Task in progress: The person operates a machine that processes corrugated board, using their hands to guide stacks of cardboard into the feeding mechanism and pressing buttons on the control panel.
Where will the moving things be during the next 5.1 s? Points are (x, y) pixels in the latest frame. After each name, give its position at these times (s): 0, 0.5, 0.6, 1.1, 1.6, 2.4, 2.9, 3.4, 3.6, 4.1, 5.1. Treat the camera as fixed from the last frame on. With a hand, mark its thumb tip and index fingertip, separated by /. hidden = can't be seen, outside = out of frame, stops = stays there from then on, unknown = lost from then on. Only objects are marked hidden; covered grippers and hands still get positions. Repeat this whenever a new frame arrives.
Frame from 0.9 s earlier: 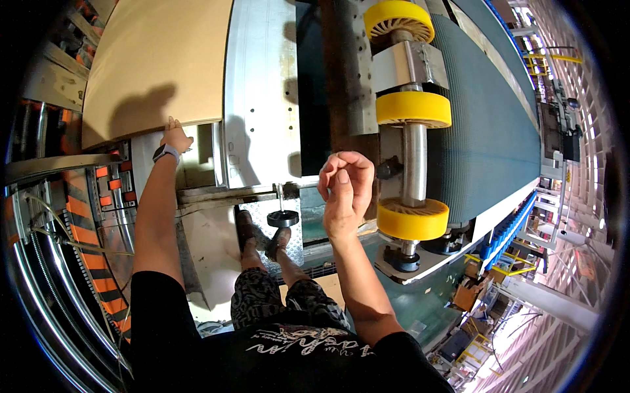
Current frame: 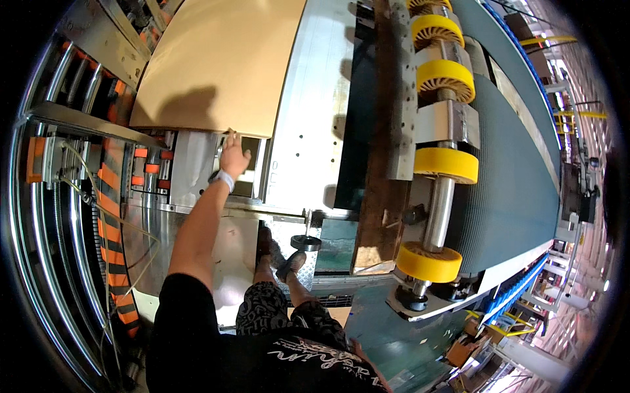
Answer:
stack of brown corrugated cardboard sheets: (219, 57) (227, 44) (227, 44) (227, 44) (227, 44) (227, 44) (227, 44) (227, 44) hidden hidden hidden
left hand: (249, 153)/(239, 138) (369, 327)/(371, 313) (373, 340)/(373, 328) (373, 383)/(383, 363) (395, 383)/(402, 371) (407, 378)/(407, 372) (357, 387)/(361, 379) (218, 372)/(221, 373) (203, 373)/(207, 370) (204, 380)/(206, 371) outside
right hand: (343, 337)/(348, 328) (365, 300)/(381, 270) (366, 315)/(382, 283) (380, 362)/(373, 342) (406, 387)/(407, 374) (409, 376)/(402, 375) (350, 378)/(336, 373) (358, 305)/(357, 301) (374, 301)/(374, 297) (373, 310)/(374, 305) (363, 294)/(362, 289)

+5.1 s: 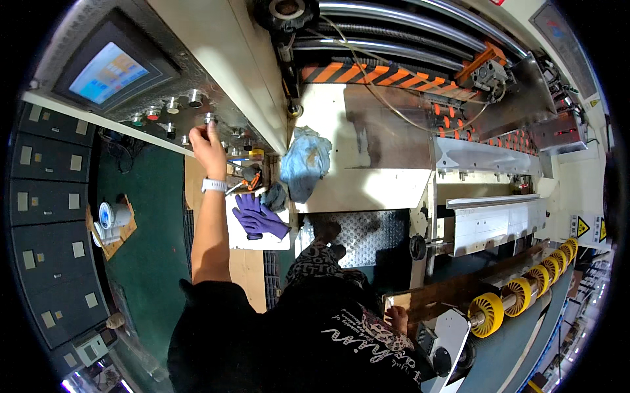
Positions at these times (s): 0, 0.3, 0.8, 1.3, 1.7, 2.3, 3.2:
left hand: (212, 123)/(207, 130) (216, 122)/(208, 117) (255, 122)/(258, 121) (219, 117)/(224, 120) (147, 122)/(159, 123) (169, 131)/(174, 135) (178, 88)/(174, 81)
right hand: (393, 307)/(391, 306) (384, 310)/(380, 312) (380, 360)/(380, 359) (398, 370)/(396, 371) (394, 368)/(392, 371) (406, 361)/(404, 363) (391, 372)/(388, 372)

